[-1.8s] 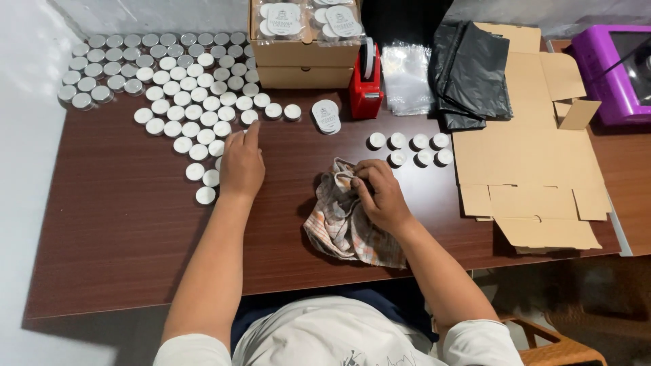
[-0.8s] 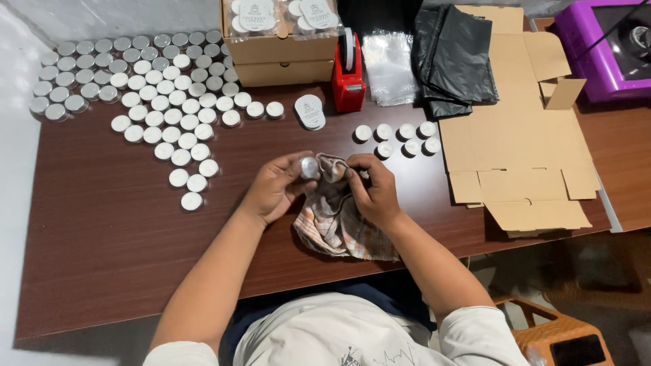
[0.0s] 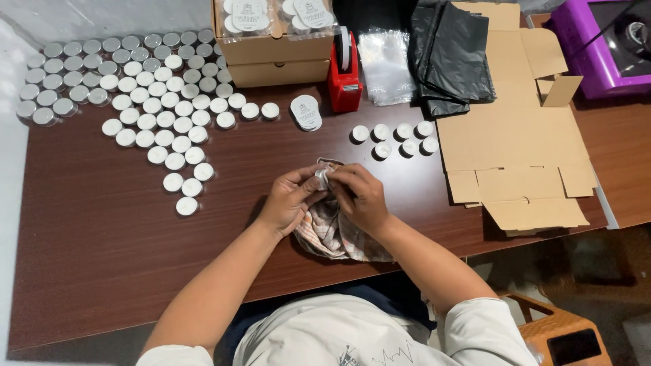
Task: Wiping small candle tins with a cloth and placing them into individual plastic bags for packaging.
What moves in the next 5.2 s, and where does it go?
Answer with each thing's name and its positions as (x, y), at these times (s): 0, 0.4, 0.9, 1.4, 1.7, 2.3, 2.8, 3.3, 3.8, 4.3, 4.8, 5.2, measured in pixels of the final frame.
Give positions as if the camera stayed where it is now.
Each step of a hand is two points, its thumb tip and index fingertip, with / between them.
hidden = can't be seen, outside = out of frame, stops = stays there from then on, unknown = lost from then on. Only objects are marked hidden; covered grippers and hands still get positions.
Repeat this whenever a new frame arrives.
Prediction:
left hand: (321, 176)/(323, 165) (322, 174)/(324, 161) (316, 172)/(320, 160) (294, 168)/(314, 178) (302, 170)/(315, 182) (298, 170)/(314, 182) (300, 170)/(313, 181) (308, 170)/(320, 183) (306, 169)/(318, 181) (304, 166)/(312, 181) (310, 170)/(317, 185) (306, 166)/(313, 180)
right hand: (332, 179)/(326, 172) (333, 174)/(324, 167) (330, 176)/(324, 168) (312, 196)/(307, 184) (315, 192)/(311, 180) (320, 191)/(312, 189) (315, 193)/(308, 191) (328, 174)/(319, 168) (322, 188)/(311, 186) (315, 192)/(308, 175) (327, 176)/(319, 176) (316, 184)/(307, 185)

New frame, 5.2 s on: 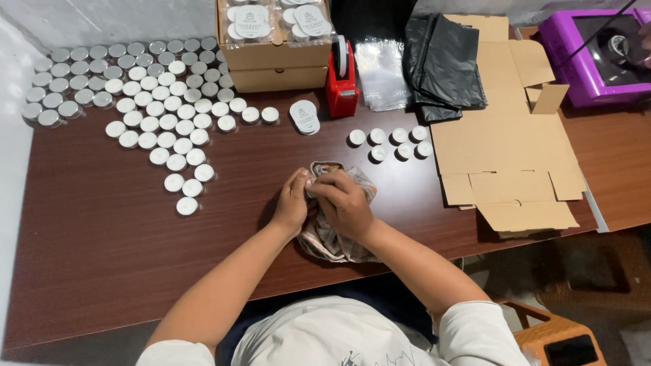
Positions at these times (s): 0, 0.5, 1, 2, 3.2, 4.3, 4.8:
small candle tin: (309, 186) (315, 185) (319, 176) (324, 175) stops
left hand: (306, 170)/(313, 185) (311, 172)/(312, 188) (320, 175)/(320, 164) (331, 182)/(328, 164) (329, 179)/(330, 165) (327, 192)/(325, 167) (326, 192)/(322, 166)
right hand: (315, 187)/(307, 188) (324, 183)/(316, 181) (334, 178)/(327, 174) (336, 175)/(329, 171) (336, 174)/(328, 170) (334, 185)/(323, 188) (334, 177)/(325, 177)

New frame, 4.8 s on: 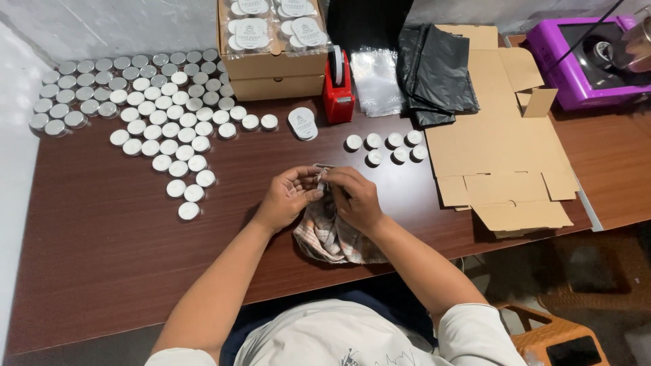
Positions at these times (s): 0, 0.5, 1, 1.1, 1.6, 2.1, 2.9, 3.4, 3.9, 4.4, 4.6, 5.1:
small candle tin: (321, 181) (310, 170) (304, 168) (307, 169) (303, 169) (304, 169) (308, 172) (303, 166) (304, 171) (310, 177) (307, 174) (306, 172)
left hand: (323, 193)/(318, 168) (314, 176)/(312, 159) (303, 171)/(304, 157) (309, 173)/(310, 159) (300, 169)/(305, 158) (306, 173)/(308, 162) (311, 179)/(305, 161) (301, 170)/(303, 159) (303, 170)/(309, 159) (312, 174)/(319, 166) (305, 170)/(311, 161) (309, 169)/(314, 159)
right hand: (330, 177)/(321, 178) (322, 187)/(316, 169) (312, 206)/(309, 171) (309, 207)/(310, 167) (310, 213)/(310, 173) (306, 227)/(306, 176) (309, 206)/(314, 158) (304, 216)/(311, 165) (307, 218)/(308, 173) (306, 212)/(311, 165) (310, 209)/(314, 164) (305, 226)/(308, 175)

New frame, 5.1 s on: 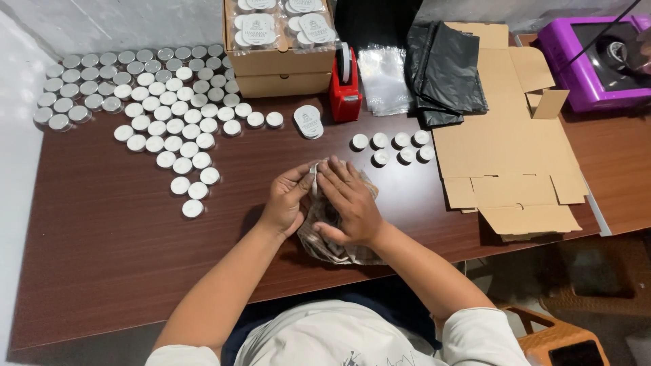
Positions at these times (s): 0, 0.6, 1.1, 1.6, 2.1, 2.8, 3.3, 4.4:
small candle tin: (312, 172) (310, 168) (313, 177) (314, 172) (327, 179) (313, 179) (325, 184) (330, 181)
left hand: (315, 169)/(321, 159) (309, 167)/(315, 157) (320, 174)/(323, 164) (306, 169)/(317, 161) (329, 184)/(321, 161) (324, 186)/(311, 163) (331, 191)/(326, 175) (327, 181)/(321, 175)
right hand: (311, 227)/(315, 175) (310, 225)/(314, 174) (308, 224)/(313, 168) (318, 198)/(319, 169) (340, 184)/(331, 177) (328, 203)/(322, 169) (339, 184)/(317, 186) (337, 179)/(329, 164)

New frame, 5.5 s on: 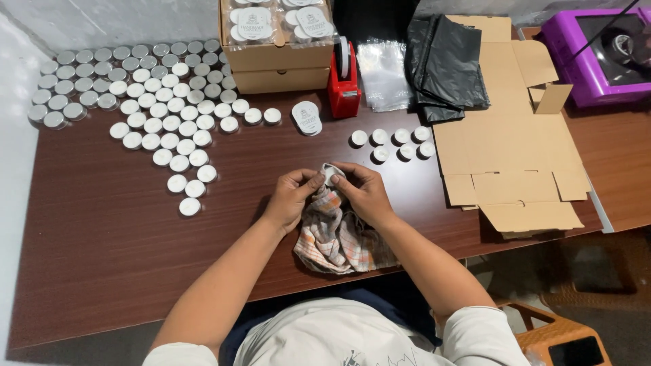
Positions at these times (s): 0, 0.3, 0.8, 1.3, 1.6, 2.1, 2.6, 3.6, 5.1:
small candle tin: (331, 177) (333, 176) (329, 179) (333, 173) (331, 173) (334, 169) (333, 170) (335, 166) (365, 155)
left hand: (325, 173)/(324, 176) (323, 174)/(325, 172) (319, 173)/(326, 171) (321, 171)/(328, 167) (318, 173)/(326, 167) (279, 161)/(332, 163) (290, 167)/(334, 165) (284, 165)/(334, 163) (319, 177)/(319, 172)
right hand: (330, 174)/(329, 161) (330, 178)/(331, 164) (326, 189)/(326, 162) (329, 183)/(334, 159) (326, 184)/(331, 157) (332, 178)/(333, 155) (330, 181)/(332, 155) (334, 176)/(335, 153) (365, 164)/(368, 149)

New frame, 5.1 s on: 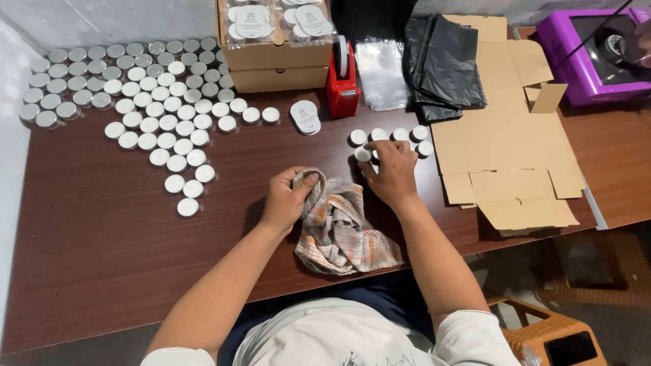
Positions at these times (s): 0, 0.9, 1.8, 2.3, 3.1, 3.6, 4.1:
plaid cloth: (339, 226) (337, 226) (337, 223) (329, 233) (326, 230) (327, 236) (328, 238)
small candle tin: (204, 173) hidden (270, 162) hidden hidden hidden hidden
left hand: (318, 176)/(318, 171) (262, 171)/(259, 156) (276, 175)/(267, 144) (320, 177)/(322, 163) (315, 173)/(317, 168) (328, 191)/(329, 183) (329, 195)/(329, 181)
right hand: (363, 163)/(366, 148) (341, 174)/(339, 172) (348, 165)/(348, 159) (315, 220)/(314, 179) (307, 237)/(311, 179) (321, 216)/(319, 173) (326, 219)/(319, 188)

